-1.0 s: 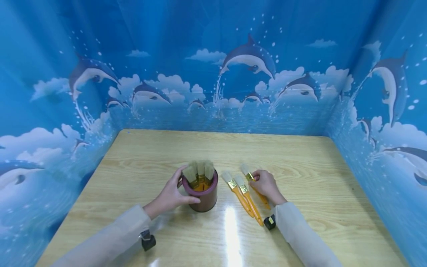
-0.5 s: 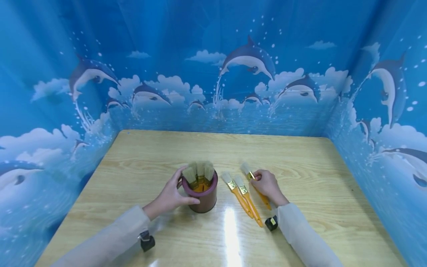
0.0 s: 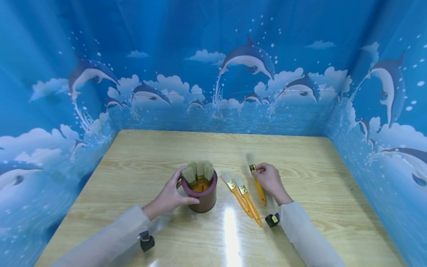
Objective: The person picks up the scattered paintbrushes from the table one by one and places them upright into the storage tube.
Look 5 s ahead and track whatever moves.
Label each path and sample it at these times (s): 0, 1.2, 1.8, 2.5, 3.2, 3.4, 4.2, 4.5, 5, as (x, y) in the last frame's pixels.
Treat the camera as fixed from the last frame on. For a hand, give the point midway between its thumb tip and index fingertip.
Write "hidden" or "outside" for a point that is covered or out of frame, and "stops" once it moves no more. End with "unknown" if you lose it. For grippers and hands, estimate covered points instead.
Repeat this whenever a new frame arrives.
paintbrush with orange handle: (257, 180) (227, 160) (211, 169) hidden hidden hidden hidden hidden hidden
paintbrush with orange handle: (249, 200) (249, 200) (249, 200) (249, 200) (249, 200) (249, 200) (250, 200) (250, 200) (250, 190)
right hand: (253, 171) (228, 155) (212, 165) (225, 164) (242, 179) (243, 184) (242, 192) (242, 192) (245, 178)

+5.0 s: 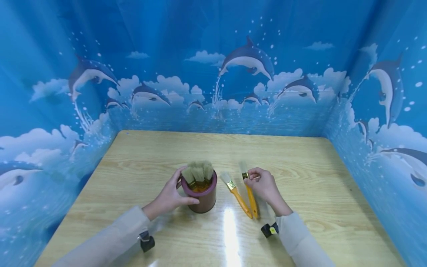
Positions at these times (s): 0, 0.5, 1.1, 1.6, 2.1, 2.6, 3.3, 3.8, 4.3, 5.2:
paintbrush with orange handle: (250, 190) (240, 176) (229, 162) (216, 160) (209, 174) hidden hidden hidden hidden hidden
right hand: (245, 178) (238, 163) (229, 153) (216, 153) (212, 161) (228, 166) (233, 181) (231, 184) (230, 186) (233, 183)

